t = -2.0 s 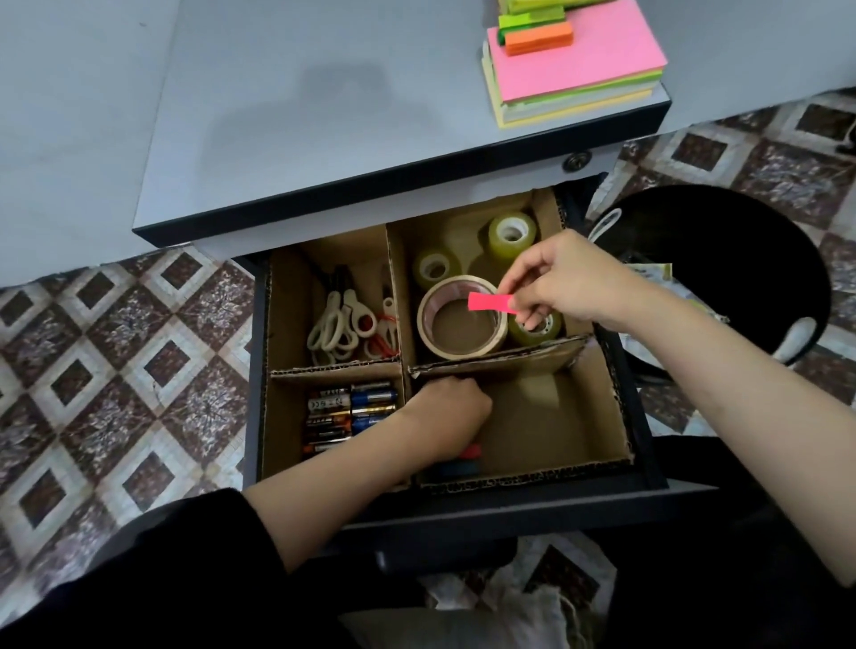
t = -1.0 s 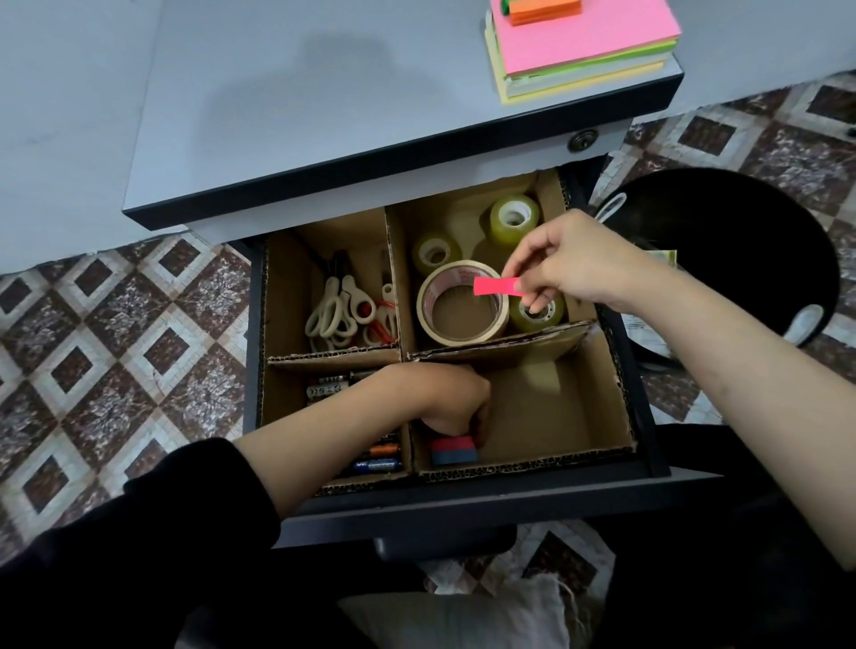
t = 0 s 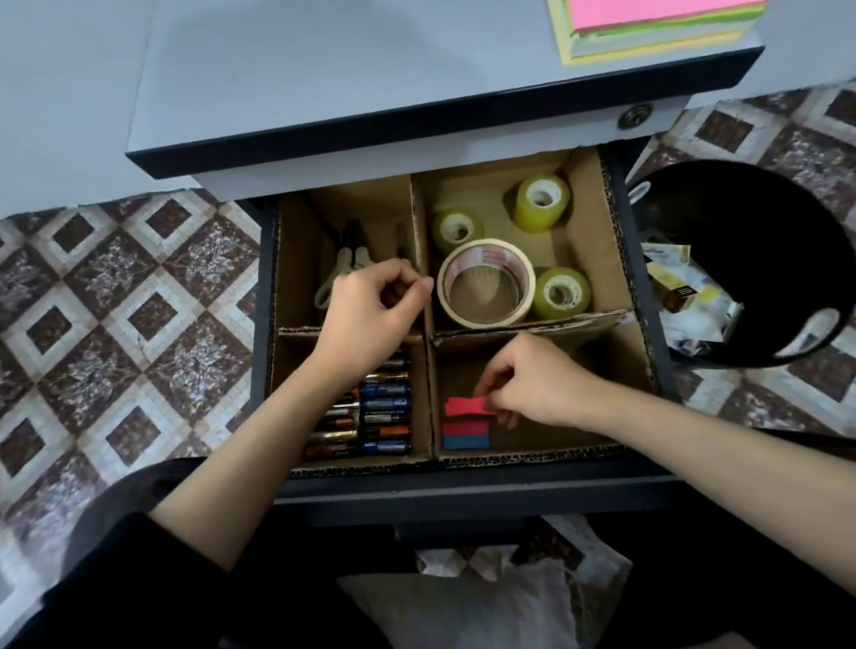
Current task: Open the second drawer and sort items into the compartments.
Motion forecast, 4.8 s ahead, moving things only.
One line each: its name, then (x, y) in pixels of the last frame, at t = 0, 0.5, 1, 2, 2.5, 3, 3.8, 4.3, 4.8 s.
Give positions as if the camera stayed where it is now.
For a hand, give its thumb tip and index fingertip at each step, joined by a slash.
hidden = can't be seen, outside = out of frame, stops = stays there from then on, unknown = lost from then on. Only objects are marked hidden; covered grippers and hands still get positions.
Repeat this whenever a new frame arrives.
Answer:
pink sticky tab pad: (468, 405) (462, 426) (460, 428) (451, 431) (464, 428) (465, 427) (463, 428) (454, 428) (466, 438)
right hand: (485, 399)/(474, 401) (475, 413)/(463, 410) (474, 414)/(472, 405) (445, 425)/(451, 412) (461, 407)/(461, 400) (500, 400)/(490, 416) (465, 412)/(442, 406) (461, 420)/(466, 411) (443, 384)/(444, 390)

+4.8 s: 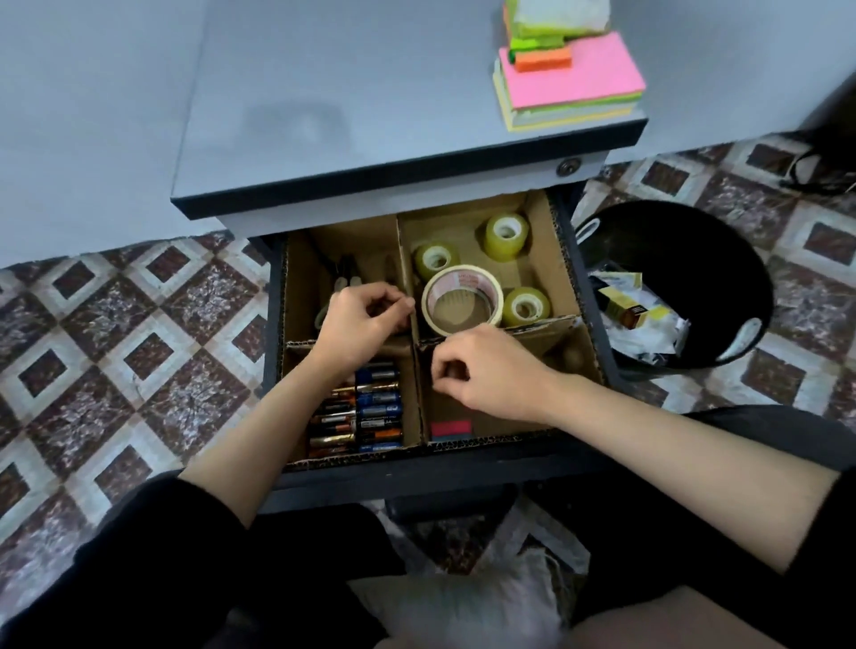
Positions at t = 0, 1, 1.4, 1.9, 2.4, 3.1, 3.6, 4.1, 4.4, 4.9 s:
orange sticky tab pad: (542, 56) (542, 56) (542, 56) (549, 60) (551, 66) (542, 69) (464, 66) (437, 95) (437, 109) (436, 110)
left hand: (410, 298)/(413, 308) (535, 49)/(535, 39) (551, 46)/(564, 22) (557, 51)/(563, 32) (553, 55)/(559, 41) (564, 56)/(568, 33) (469, 63)/(461, 32) (443, 91)/(440, 75) (434, 116)/(437, 98) (435, 99)/(442, 85)
right hand: (430, 381)/(430, 386) (628, 82)/(625, 82) (627, 80)/(624, 82) (625, 79)/(623, 83) (624, 81)/(624, 81) (626, 80)/(622, 83) (555, 48)/(543, 37) (542, 78)/(529, 73) (552, 83)/(534, 71) (560, 62)/(535, 67)

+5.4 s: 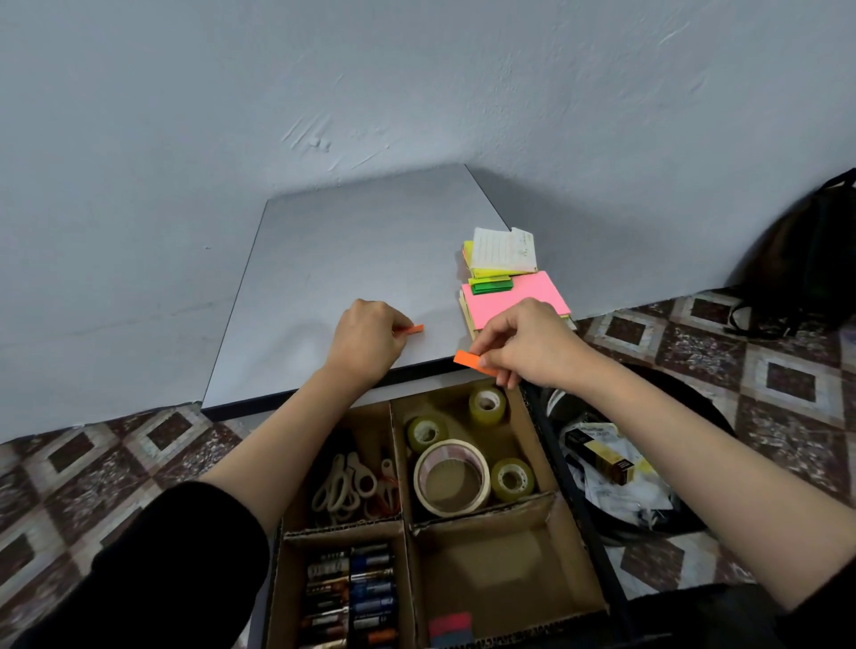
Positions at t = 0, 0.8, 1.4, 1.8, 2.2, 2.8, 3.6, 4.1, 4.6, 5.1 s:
orange sticky tab pad: (411, 331) (405, 522) (404, 523) (412, 536) (463, 602) (459, 599) (461, 601) (464, 601) (451, 606) (451, 606)
orange sticky tab pad: (475, 363) (455, 593) (446, 607) (446, 606) (452, 611) hidden hidden hidden hidden hidden
left hand: (404, 320)/(409, 314) (393, 526)/(405, 506) (393, 525)/(401, 505) (402, 536)/(409, 517) (454, 574)/(466, 574) (450, 560)/(451, 561) (460, 566)/(456, 565) (473, 578)/(462, 569) (472, 568)/(472, 570) (408, 480)/(392, 466)
right hand: (482, 363)/(472, 356) (477, 575)/(460, 580) (460, 592)/(453, 587) (457, 589)/(451, 574) (510, 535)/(496, 535) (506, 530)/(494, 533) (499, 521)/(490, 527) (497, 520)/(490, 526) (510, 574)/(504, 581) (473, 613)/(488, 617)

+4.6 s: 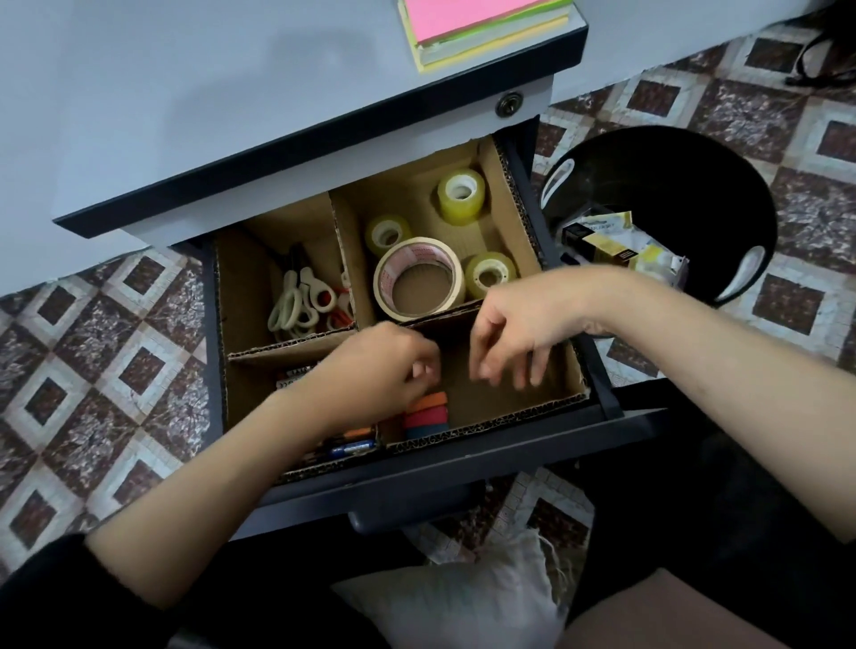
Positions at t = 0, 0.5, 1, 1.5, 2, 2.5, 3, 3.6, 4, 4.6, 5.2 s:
left hand: (439, 368)/(441, 370) (357, 287)/(342, 275) (359, 282)/(341, 273) (357, 285)/(344, 279) (358, 283)/(344, 278) (358, 283)/(345, 278) (360, 283)/(344, 281) (358, 282)/(343, 282) (359, 282)/(345, 279) (361, 285)/(348, 290) (348, 217)/(357, 222)
right hand: (479, 370)/(473, 377) (447, 406)/(461, 408) (436, 417)/(463, 407) (432, 420)/(462, 410) (453, 385)/(455, 395) (451, 378)/(451, 387) (442, 385)/(424, 383) (425, 398)/(401, 396) (428, 391)/(411, 392) (414, 377)/(407, 384) (460, 185)/(449, 196)

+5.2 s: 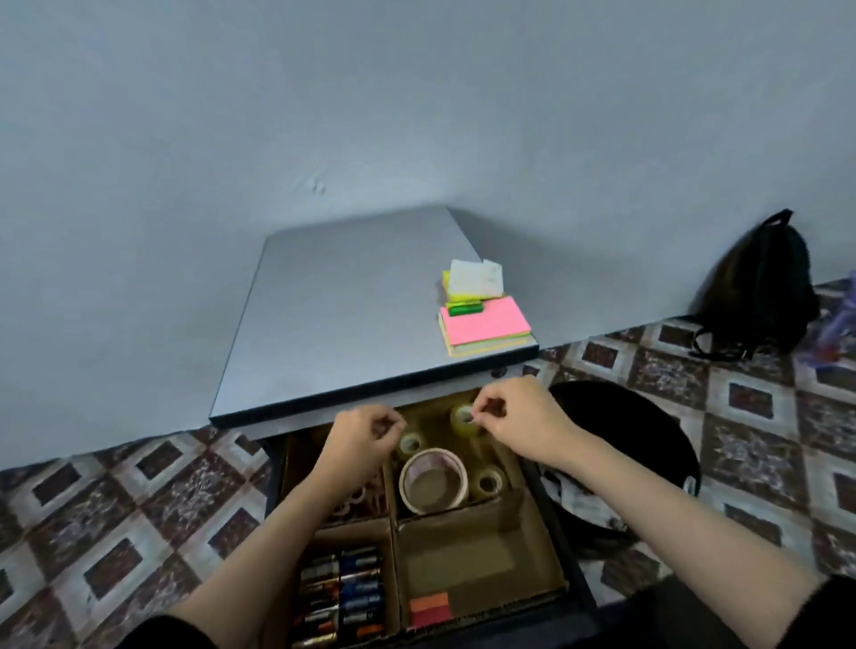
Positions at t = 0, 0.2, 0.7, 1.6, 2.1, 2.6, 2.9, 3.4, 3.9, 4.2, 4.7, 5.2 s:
yellow sticky tab pad: (463, 304) (463, 304) (463, 304) (462, 305) (468, 304) (467, 301) (464, 296) (434, 309) (413, 327) (419, 331) (412, 325) (428, 553)
green sticky tab pad: (465, 309) (465, 309) (465, 309) (465, 309) (465, 309) (465, 309) (465, 309) (466, 311) (460, 317) (462, 316) (466, 314) (455, 473)
left hand: (402, 423)/(407, 427) (429, 356)/(431, 358) (458, 304)/(453, 294) (461, 305)/(448, 291) (460, 297)/(451, 289) (460, 298)/(451, 292) (458, 294)/(448, 289) (427, 310)/(425, 301) (401, 321)/(408, 317) (409, 331)/(410, 323) (405, 323)/(407, 319) (425, 548)/(427, 538)
right hand: (476, 412)/(468, 417) (505, 328)/(496, 324) (496, 314)/(493, 308) (499, 318)/(496, 311) (497, 318)/(495, 311) (497, 319)/(495, 313) (497, 319)/(495, 314) (474, 291)/(465, 288) (468, 313)/(463, 308) (476, 318)/(463, 310) (482, 322)/(475, 318) (464, 485)/(454, 473)

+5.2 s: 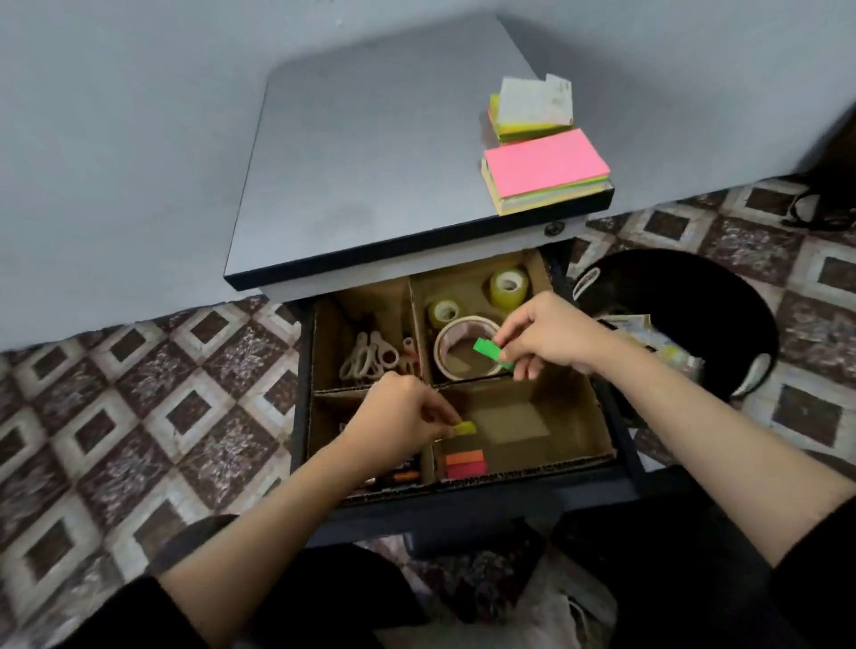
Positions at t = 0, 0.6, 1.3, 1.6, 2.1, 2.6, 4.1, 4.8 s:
yellow sticky tab pad: (461, 428) (476, 440) (475, 446) (475, 446) (475, 448) (464, 448) stops
green sticky tab pad: (492, 352) (476, 351) (477, 355) (476, 356) (479, 354) (511, 396) (461, 431) (461, 432)
left hand: (458, 423)/(460, 414) (461, 408)/(463, 419) (463, 408)/(466, 417) (463, 409)/(471, 416) (464, 414)/(476, 417) (401, 343)/(400, 324) (420, 340)/(415, 311) (420, 340)/(415, 306)
right hand: (502, 364)/(492, 351) (481, 356)/(476, 345) (482, 359)/(476, 351) (481, 359)/(472, 351) (485, 359)/(477, 350) (506, 401)/(495, 390) (496, 423)/(485, 423) (493, 433)/(485, 437)

